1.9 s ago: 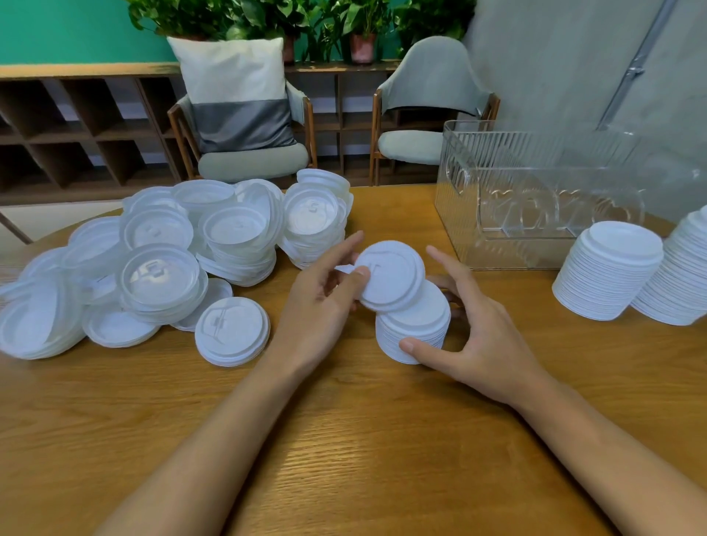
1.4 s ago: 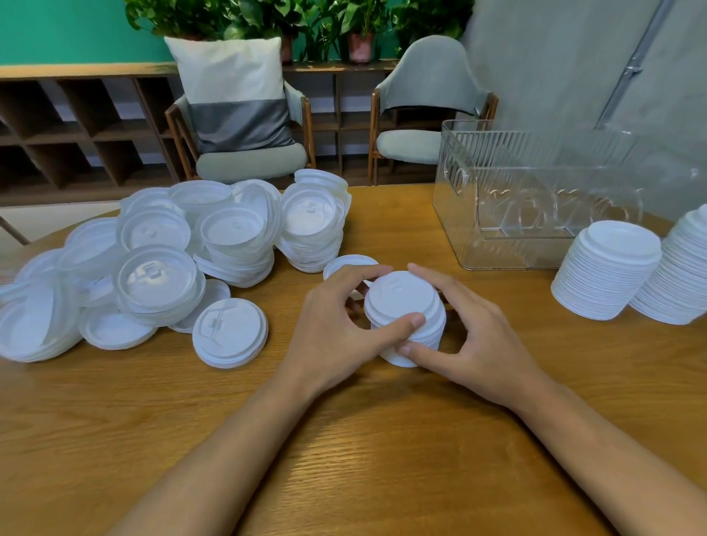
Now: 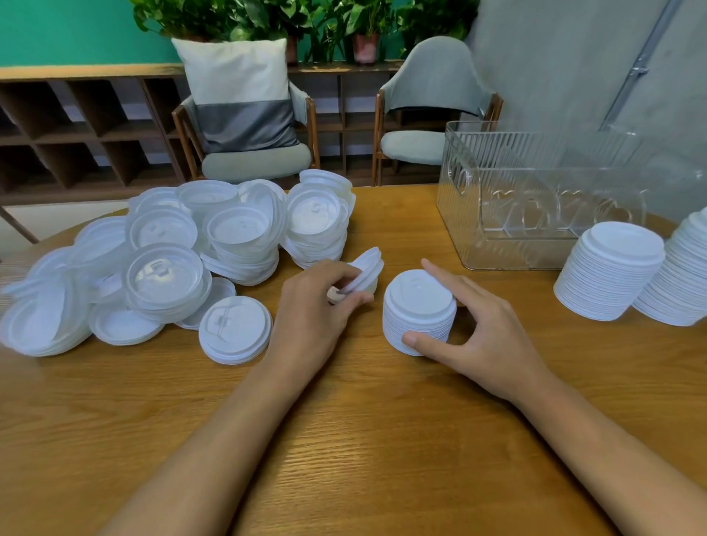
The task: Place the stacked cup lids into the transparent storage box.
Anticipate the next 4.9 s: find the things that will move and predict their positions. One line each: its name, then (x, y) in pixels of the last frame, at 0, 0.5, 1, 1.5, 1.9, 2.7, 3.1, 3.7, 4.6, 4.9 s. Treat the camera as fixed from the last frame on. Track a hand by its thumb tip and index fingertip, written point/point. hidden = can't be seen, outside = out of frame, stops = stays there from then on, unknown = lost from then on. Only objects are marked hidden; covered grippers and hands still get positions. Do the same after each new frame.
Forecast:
stack of white cup lids: (419, 314) (416, 325) (411, 327) (413, 319) (418, 315) (411, 323) (411, 324) (409, 322) (307, 323) (300, 327)
white plastic cup lid: (360, 273) (396, 279) (411, 297) (414, 298) (420, 294) hidden hidden hidden hidden hidden
white plastic cup lid: hidden hidden (349, 284) (349, 284) (352, 284) (410, 284) (412, 295) (409, 298) (292, 304) hidden
white plastic cup lid: (235, 325) (235, 325) (235, 325) (235, 325) (235, 325) (235, 325) (235, 325) (235, 325) (225, 321) (255, 298)
left hand: (368, 293)/(362, 278) (361, 261)/(366, 239) (424, 319)/(409, 272) (384, 286)/(381, 264) (359, 306)/(356, 297) (379, 271)/(382, 293) (425, 314)/(404, 267) (417, 312)/(398, 270) (250, 341)/(215, 292) (267, 318)/(236, 257)
right hand: (409, 342)/(421, 262) (405, 343)/(424, 249) (403, 345)/(409, 268) (402, 348)/(416, 263) (409, 344)/(420, 260) (402, 340)/(421, 249) (402, 341)/(414, 263) (396, 350)/(408, 268) (297, 352)/(302, 269) (285, 347)/(289, 270)

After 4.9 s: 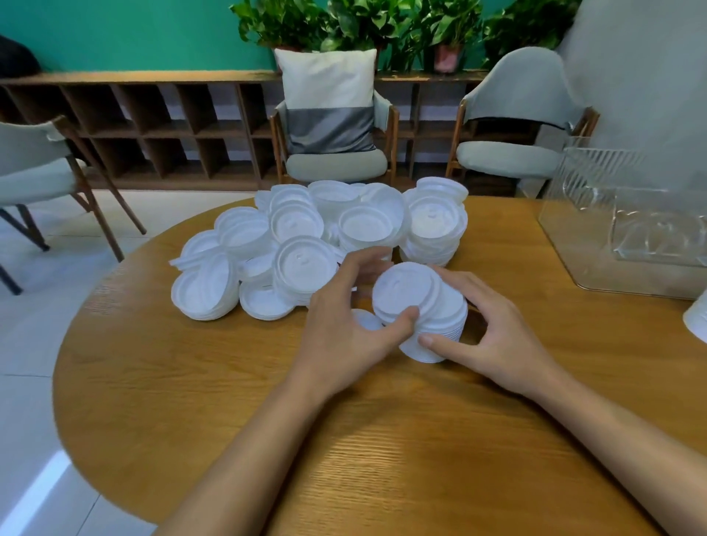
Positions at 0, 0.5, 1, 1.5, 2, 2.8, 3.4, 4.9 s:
stack of white cup lids: (435, 324) (433, 326) (433, 324) (435, 322) (434, 318) (442, 324) (442, 324) (452, 304)
white plastic cup lid: (405, 292) (433, 294) (433, 295) (434, 294) (435, 296) (450, 299) hidden hidden
white plastic cup lid: (361, 326) (361, 326) (361, 326) (361, 326) (361, 326) (411, 300) (447, 293) (459, 280)
white plastic cup lid: (367, 225) (367, 225) (367, 225) (367, 225) (367, 225) (367, 225) (367, 225) (416, 232)
left hand: (413, 311)/(388, 253) (428, 318)/(419, 249) (442, 317)/(424, 258) (459, 313)/(430, 253) (415, 331)/(388, 288) (428, 302)/(398, 271) (453, 313)/(432, 266) (404, 246)/(397, 240)
right hand: (422, 341)/(425, 270) (428, 338)/(442, 254) (426, 339)/(435, 263) (428, 341)/(438, 266) (428, 344)/(437, 266) (432, 338)/(445, 261) (438, 336)/(445, 261) (441, 321)/(452, 258)

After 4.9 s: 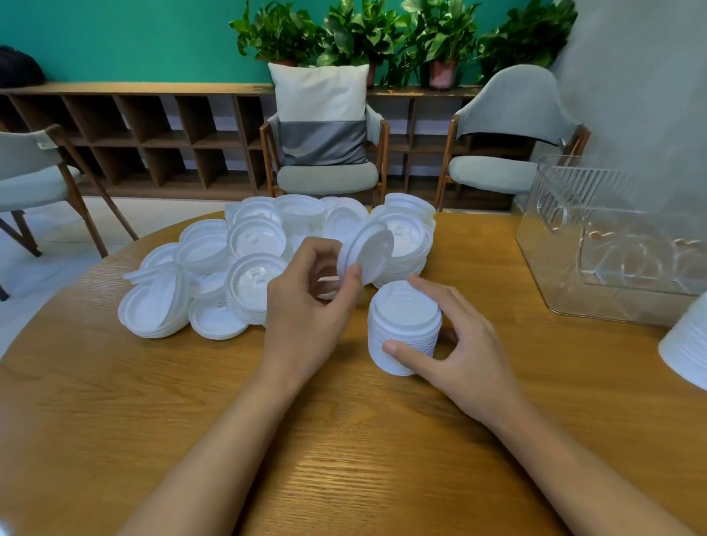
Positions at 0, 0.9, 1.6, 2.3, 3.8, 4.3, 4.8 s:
stack of white cup lids: (404, 329) (408, 336) (403, 336) (402, 331) (402, 345) stops
white plastic cup lid: (366, 252) (399, 299) (403, 306) (403, 305) hidden hidden hidden
white plastic cup lid: (342, 227) (342, 227) (342, 227) (348, 248) (398, 303) (406, 310) (405, 311)
left hand: (353, 267)/(346, 260) (401, 311)/(396, 270) (421, 332)/(397, 286) (351, 280)/(360, 268) (383, 277)/(398, 275) (387, 331)/(399, 262) (394, 326)/(389, 252)

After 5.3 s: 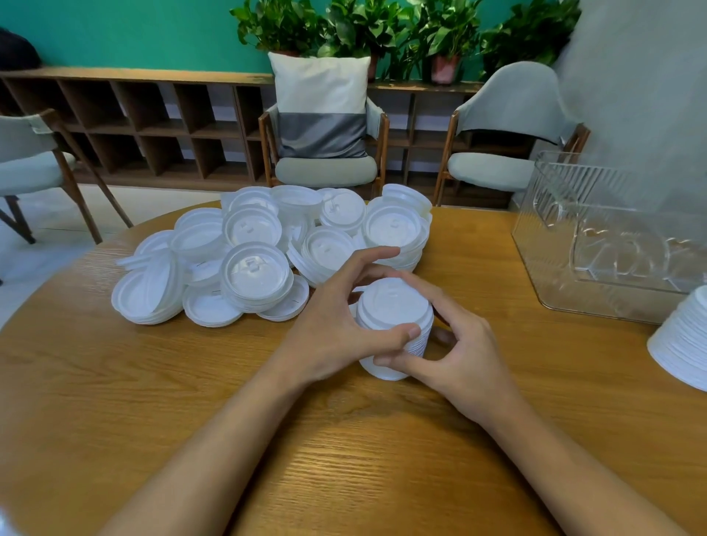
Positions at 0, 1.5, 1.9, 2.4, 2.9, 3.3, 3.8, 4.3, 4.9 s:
stack of white cup lids: (392, 337) (421, 327) (420, 333) (418, 334) (419, 332) (418, 330) (438, 314) stops
white plastic cup lid: (394, 304) (424, 300) hidden hidden hidden hidden hidden hidden hidden
white plastic cup lid: hidden (364, 266) (406, 288) (416, 294) (421, 298) (422, 299) (443, 286) stops
white plastic cup lid: (392, 225) (392, 225) (392, 225) (392, 225) (392, 225) (392, 225) (392, 225) (396, 249) (394, 260)
left hand: (411, 331)/(398, 252) (349, 259)/(351, 228) (393, 276)/(391, 272) (415, 312)/(407, 265) (439, 322)/(416, 271) (426, 312)/(415, 275) (377, 260)/(381, 233) (383, 282)/(384, 274) (376, 273)/(381, 260)
right hand: (381, 360)/(398, 275) (405, 340)/(428, 274) (408, 341)/(435, 260) (408, 342)/(434, 263) (409, 343)/(428, 271) (402, 353)/(422, 278) (417, 337)/(445, 269) (417, 337)/(445, 269) (422, 324)/(444, 269)

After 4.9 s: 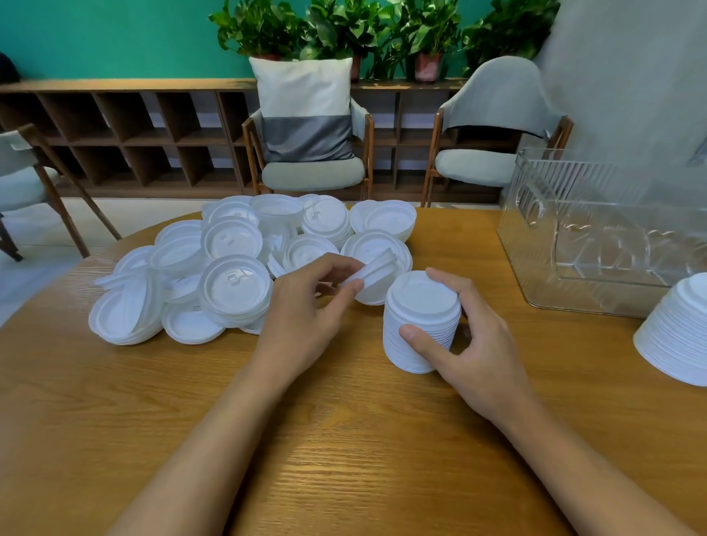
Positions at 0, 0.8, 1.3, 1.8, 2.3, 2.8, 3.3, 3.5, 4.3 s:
stack of white cup lids: (421, 322) (421, 324) (413, 336) (410, 340) (410, 339) (409, 338) (419, 331) (419, 331) (412, 339)
white plastic cup lid: (371, 270) (360, 260) (406, 292) (409, 297) (411, 303) (411, 306) (422, 304) (421, 304) (418, 310)
white plastic cup lid: hidden (355, 325) (355, 325) (355, 325) (355, 325) (355, 325) (352, 325) (351, 324) (379, 277)
left hand: (357, 282)/(361, 268) (348, 261)/(346, 246) (385, 282)/(386, 263) (406, 314)/(399, 260) (416, 322)/(408, 274) (421, 330)/(408, 280) (378, 343)/(368, 297) (376, 345)/(367, 295) (351, 263)/(373, 244)
right hand: (403, 332)/(424, 275) (405, 331)/(424, 277) (401, 334)/(430, 257) (398, 343)/(426, 263) (397, 350)/(418, 269) (395, 359)/(412, 280) (404, 352)/(421, 281) (404, 352)/(420, 281) (401, 349)/(429, 263)

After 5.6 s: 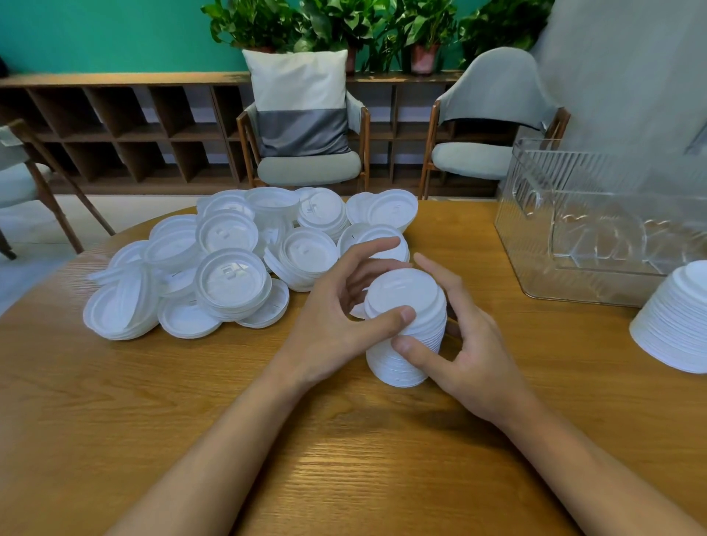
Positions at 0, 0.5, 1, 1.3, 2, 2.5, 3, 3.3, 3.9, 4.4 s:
stack of white cup lids: (405, 337) (403, 334) (427, 319) (426, 319) (420, 321) (409, 336) (409, 336) (408, 337) (407, 334) (424, 320)
white plastic cup lid: (404, 296) (404, 300) (429, 288) (429, 287) (423, 290) hidden hidden hidden hidden hidden
white plastic cup lid: (367, 280) (367, 280) (367, 280) (368, 289) (354, 252) (392, 277) (399, 292) (410, 297) (409, 299) (427, 287)
left hand: (405, 311)/(394, 248) (416, 326)/(403, 255) (365, 293)/(361, 267) (393, 310)/(372, 246) (370, 264)/(338, 225) (370, 275)/(385, 256) (404, 288)/(396, 256) (392, 307)/(393, 246) (408, 320)/(396, 244) (366, 275)/(371, 257)
right hand: (395, 341)/(415, 259) (391, 358)/(404, 278) (408, 341)/(427, 272) (408, 340)/(427, 270) (409, 333)/(422, 269) (402, 343)/(421, 258) (401, 345)/(419, 265) (399, 347)/(419, 261) (397, 345)/(411, 274) (402, 348)/(427, 274)

